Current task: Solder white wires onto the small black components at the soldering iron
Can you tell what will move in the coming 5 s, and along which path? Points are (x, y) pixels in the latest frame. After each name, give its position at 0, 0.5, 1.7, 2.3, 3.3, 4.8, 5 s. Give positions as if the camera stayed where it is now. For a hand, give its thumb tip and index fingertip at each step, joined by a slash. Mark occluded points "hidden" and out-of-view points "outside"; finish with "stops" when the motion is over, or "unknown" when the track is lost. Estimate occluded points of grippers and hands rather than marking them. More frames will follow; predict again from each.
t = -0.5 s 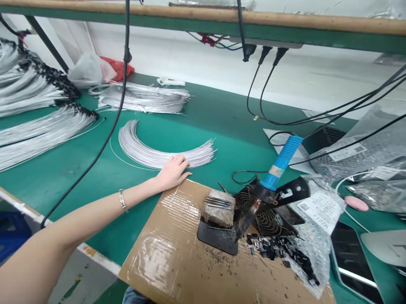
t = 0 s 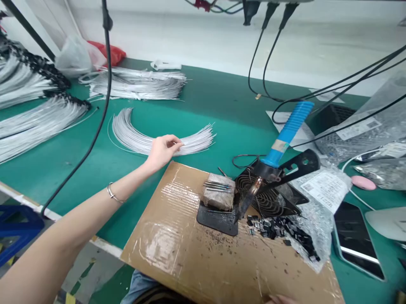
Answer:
thin silver solder wire: hidden hidden outside (261, 297) (262, 288) (260, 294) (285, 290)
pair of white wires: (130, 150) (142, 169) (160, 201) (153, 205) (161, 200) stops
left hand: (185, 144)/(183, 144) (176, 207)/(168, 212) (204, 238)/(189, 249) (165, 184)/(164, 187) (226, 246)/(223, 260) (224, 258)/(220, 269) (221, 256)/(215, 265)

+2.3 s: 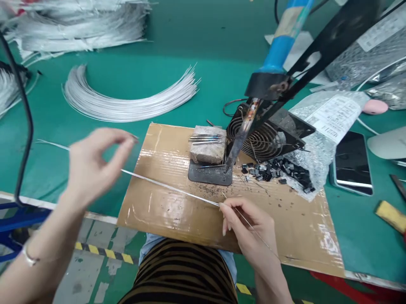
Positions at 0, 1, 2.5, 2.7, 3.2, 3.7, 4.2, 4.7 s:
thin silver solder wire: (255, 232) (256, 225) (253, 231) (279, 223) (261, 228) (252, 226) (252, 222) (251, 222)
pair of white wires: (130, 173) (134, 165) (134, 166) (134, 165) (134, 170) (132, 170) stops
left hand: (136, 146)/(139, 151) (217, 196)/(215, 209) (216, 208)/(213, 217) (212, 207)/(207, 215) (214, 202)/(209, 210) (216, 201)/(211, 212) (216, 202)/(212, 215) (216, 204)/(212, 217)
right hand: (221, 206)/(222, 218) (226, 201)/(222, 215) (220, 211)/(218, 222) (243, 203)/(240, 208) (237, 203)/(228, 200) (224, 206)/(218, 207) (226, 205)/(221, 209) (227, 206)/(222, 212)

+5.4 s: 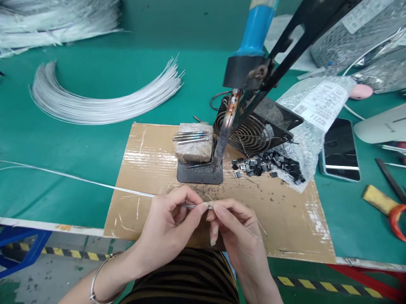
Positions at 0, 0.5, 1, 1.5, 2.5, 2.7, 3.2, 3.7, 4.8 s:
thin silver solder wire: (241, 224) (243, 224) (240, 226) (240, 224) (242, 225) (242, 226) (245, 223) (244, 223) (263, 219)
pair of white wires: (105, 185) (105, 200) (104, 201) (106, 200) (106, 200) (106, 200) (105, 196) (106, 199) (104, 181)
left hand: (206, 205)/(203, 217) (205, 206)/(204, 217) (204, 202)/(203, 209) (206, 205)/(202, 215) (204, 206)/(202, 218) (205, 209)/(203, 220) (204, 206)/(199, 219) (206, 205)/(203, 217) (195, 192)/(194, 195)
right hand: (216, 206)/(210, 213) (216, 206)/(211, 210) (213, 207)/(207, 205) (213, 207)/(210, 213) (215, 208)/(210, 214) (214, 208)/(211, 217) (214, 210)/(211, 219) (213, 209)/(210, 213) (240, 176)/(240, 182)

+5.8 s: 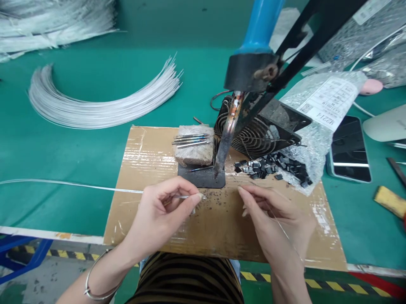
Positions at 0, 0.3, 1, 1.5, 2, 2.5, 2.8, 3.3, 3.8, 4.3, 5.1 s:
thin silver solder wire: (279, 225) (266, 226) (253, 227) (251, 228) (250, 227) (250, 226) (251, 232) (256, 240) (253, 229) (254, 225) (257, 222)
pair of white wires: (101, 188) (102, 188) (105, 199) (106, 193) (106, 193) (108, 188) (108, 188) (109, 186) (112, 183) (111, 179) (109, 176)
small black component: (241, 190) (229, 197) (214, 200) (210, 204) (210, 205) (211, 205) (214, 203) (214, 193) (215, 184) (216, 179) (218, 176)
left hand: (200, 198)/(198, 203) (200, 198)/(201, 204) (202, 198)/(201, 204) (205, 204)/(205, 212) (206, 205)/(206, 213) (208, 203)/(206, 213) (209, 201)/(207, 209) (208, 193)/(208, 201) (210, 186)/(210, 192) (210, 180)/(208, 184) (211, 178)/(212, 181)
right hand: (240, 191)/(240, 190) (230, 196)/(227, 194) (216, 200)/(215, 197) (212, 203)/(213, 197) (212, 204)/(211, 198) (213, 204)/(212, 199) (228, 201)/(216, 190) (235, 204)/(234, 220) (227, 203)/(234, 219) (227, 196)/(233, 212) (229, 193)/(236, 213)

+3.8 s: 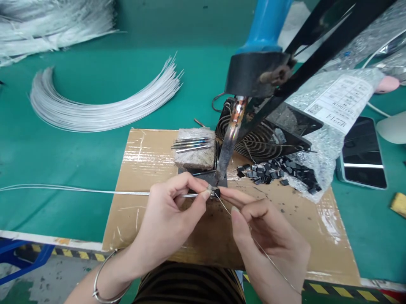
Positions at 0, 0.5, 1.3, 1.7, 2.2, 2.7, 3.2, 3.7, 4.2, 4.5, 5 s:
pair of white wires: (107, 193) (105, 189) (102, 187) (101, 187) (100, 187) (99, 188) (98, 188) (96, 189) stops
small black component: (216, 193) (217, 186) stops
left hand: (210, 194)/(210, 202) (210, 188)/(209, 193) (211, 186)/(213, 190) (212, 186)/(212, 192) stops
right hand: (229, 212)/(237, 230) (229, 205)/(235, 223) (231, 203)/(239, 225) (232, 203)/(240, 225) (232, 201)/(238, 222) (232, 201)/(240, 224) (231, 200)/(237, 220) (230, 200)/(236, 221) stops

